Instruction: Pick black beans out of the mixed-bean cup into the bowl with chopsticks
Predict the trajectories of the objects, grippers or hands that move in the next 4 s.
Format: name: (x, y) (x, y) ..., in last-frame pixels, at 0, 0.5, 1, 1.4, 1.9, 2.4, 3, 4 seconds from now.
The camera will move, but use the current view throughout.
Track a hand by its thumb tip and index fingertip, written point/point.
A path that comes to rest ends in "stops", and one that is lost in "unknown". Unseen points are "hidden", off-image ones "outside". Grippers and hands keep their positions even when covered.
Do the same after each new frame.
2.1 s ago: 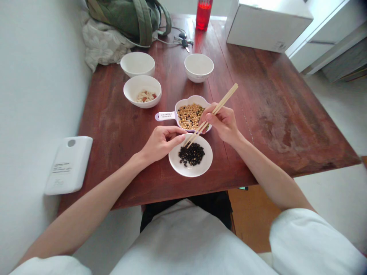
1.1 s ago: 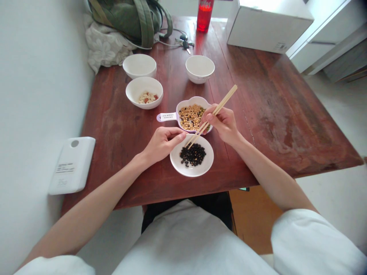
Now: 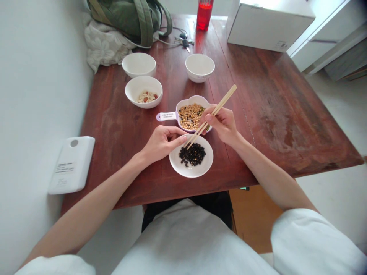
right hand: (206, 117)/(203, 121) (206, 118)/(203, 123) (206, 118)/(203, 122) (206, 117)/(203, 121) (206, 117)/(204, 121) (207, 117)/(204, 120) (206, 117)/(204, 119) (199, 122)/(198, 121)

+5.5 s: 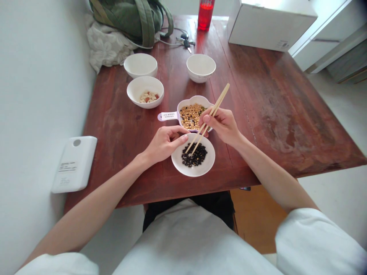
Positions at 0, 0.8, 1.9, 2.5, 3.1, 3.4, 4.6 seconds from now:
pair of wooden chopsticks: (209, 119) (206, 123) (214, 118) (227, 104) stops
right hand: (204, 118)/(201, 123) (199, 129)/(199, 130) (209, 122)/(206, 128) (215, 106)/(211, 109) (216, 103)/(212, 107) stops

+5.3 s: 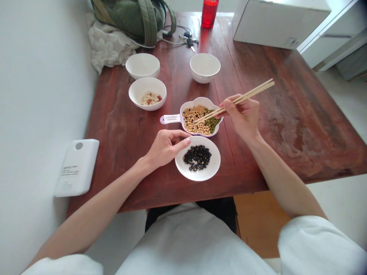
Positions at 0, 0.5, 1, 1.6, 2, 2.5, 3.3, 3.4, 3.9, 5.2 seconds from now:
pair of wooden chopsticks: (233, 103) (262, 98) (352, 241) (253, 199) (251, 196) (256, 196) (258, 192) (259, 192) (263, 192) (253, 205)
right hand: (226, 101)/(221, 107) (264, 88)/(249, 103) (357, 234)/(333, 221) (241, 189)/(239, 188) (240, 186)/(240, 186) (244, 186)/(244, 187) (250, 183)/(252, 180) unknown

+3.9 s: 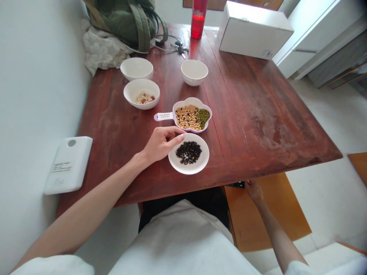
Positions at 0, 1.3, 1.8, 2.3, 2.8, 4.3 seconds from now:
pair of wooden chopsticks: (252, 186) (244, 199) (253, 192) (289, 152) (221, 103) (217, 106)
right hand: (243, 179)/(246, 178) (229, 190)/(237, 187) (243, 186)/(240, 188) (358, 114)/(303, 157) (222, 90)/(209, 110) (218, 94)/(206, 112)

